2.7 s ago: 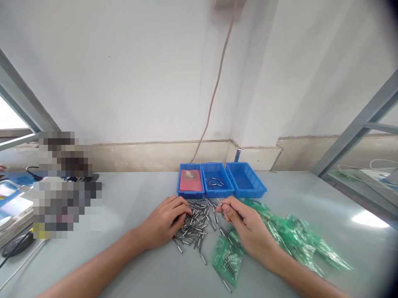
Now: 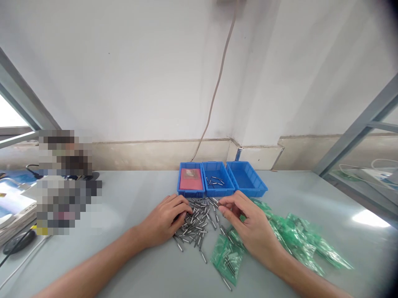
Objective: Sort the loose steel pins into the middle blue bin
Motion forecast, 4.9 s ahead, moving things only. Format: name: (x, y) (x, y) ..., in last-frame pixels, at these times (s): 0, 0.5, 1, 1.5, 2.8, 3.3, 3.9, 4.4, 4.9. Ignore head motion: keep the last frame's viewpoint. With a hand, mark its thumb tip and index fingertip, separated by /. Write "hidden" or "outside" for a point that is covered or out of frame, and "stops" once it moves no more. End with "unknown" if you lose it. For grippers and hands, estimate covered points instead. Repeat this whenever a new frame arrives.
small steel pin: (217, 202) (219, 200) (221, 201) (220, 205) (219, 197) (225, 191) (220, 196) stops
right hand: (222, 205)/(219, 209) (226, 202)/(220, 207) (224, 204)/(223, 207) (223, 206)/(226, 212) (222, 200)/(219, 207) (224, 198)/(223, 199) (224, 200)/(217, 203) stops

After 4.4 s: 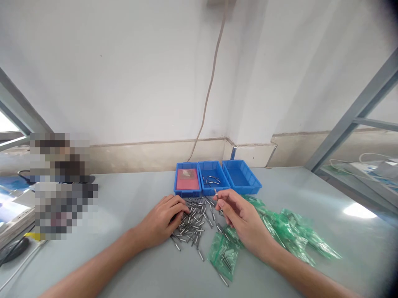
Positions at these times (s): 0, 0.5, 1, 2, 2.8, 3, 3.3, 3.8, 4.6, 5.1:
small steel pin: (216, 193) (216, 195) (215, 199) (214, 195) (218, 201) (217, 201) (216, 194) (216, 200) (218, 190) (211, 208)
right hand: (220, 199)/(215, 202) (219, 200)/(216, 203) (218, 201)/(217, 206) (220, 197)/(214, 202) (218, 201)/(224, 206) (217, 201)/(221, 207) (220, 193)/(216, 205) (218, 202)/(220, 207) (221, 189)/(218, 198) (212, 212)/(208, 208)

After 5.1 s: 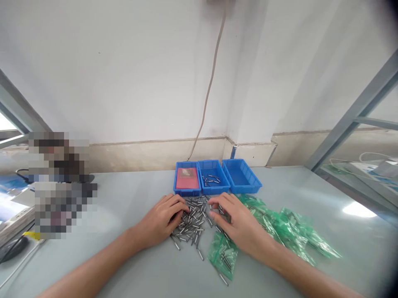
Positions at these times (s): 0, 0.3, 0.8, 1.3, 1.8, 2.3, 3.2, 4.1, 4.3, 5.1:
right hand: (212, 211)/(208, 207) (212, 221)/(209, 223) (213, 217)/(211, 221) (214, 212)/(210, 218) (214, 212)/(210, 218) (214, 212)/(211, 218) (214, 213)/(210, 219) (213, 215)/(210, 220) (213, 213)/(210, 218) (213, 212)/(208, 213)

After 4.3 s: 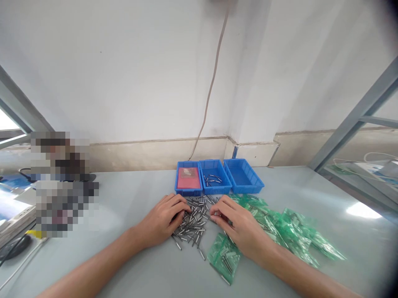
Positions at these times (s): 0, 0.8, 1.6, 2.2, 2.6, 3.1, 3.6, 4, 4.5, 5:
small steel pin: hidden (210, 210) (211, 204) (215, 206) (218, 198) (215, 203) (215, 197) (214, 206) (215, 196) (215, 201)
right hand: (215, 213)/(212, 218) (215, 212)/(209, 213) (220, 205)/(209, 207) (221, 201)/(214, 211) (223, 198)/(215, 197) (217, 201)/(218, 211) (217, 198)/(216, 202) (216, 206)/(217, 210) (217, 196)/(212, 206) (216, 202)/(220, 209)

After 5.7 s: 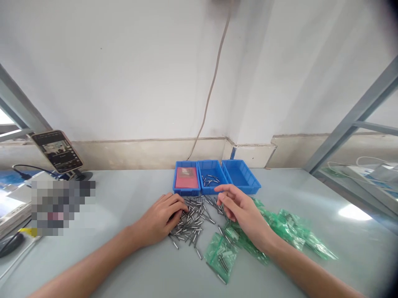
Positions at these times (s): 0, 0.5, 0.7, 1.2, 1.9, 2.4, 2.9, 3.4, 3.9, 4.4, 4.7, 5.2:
long steel pin with thin shaft: (218, 275) (213, 282) (205, 283) (186, 264) hidden hidden hidden hidden (214, 234) stops
small steel pin: (198, 253) (198, 253) (198, 253) (198, 253) hidden hidden (203, 231) stops
right hand: (219, 192)/(215, 191) (210, 220)/(209, 226) (211, 218)/(211, 225) (207, 224)/(206, 226) (196, 254)/(195, 244) (204, 236)/(205, 241) (212, 231)/(211, 238) (213, 224)/(211, 229) (219, 210)/(218, 215) (218, 208)/(217, 213) (219, 205)/(209, 202) (217, 206)/(213, 210)

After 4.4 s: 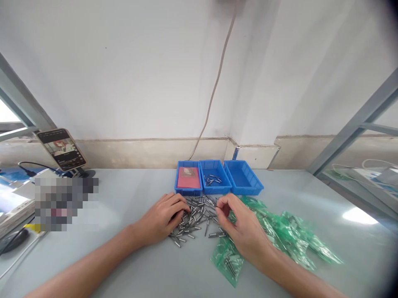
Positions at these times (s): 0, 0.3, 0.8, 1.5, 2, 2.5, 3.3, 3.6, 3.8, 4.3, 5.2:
right hand: (221, 209)/(219, 213) (221, 206)/(212, 202) (219, 206)/(216, 211) (218, 207)/(216, 213) (217, 208)/(214, 212) (215, 210)/(213, 216) (216, 209)/(214, 215) (215, 210)/(214, 216) (214, 211)/(213, 217) stops

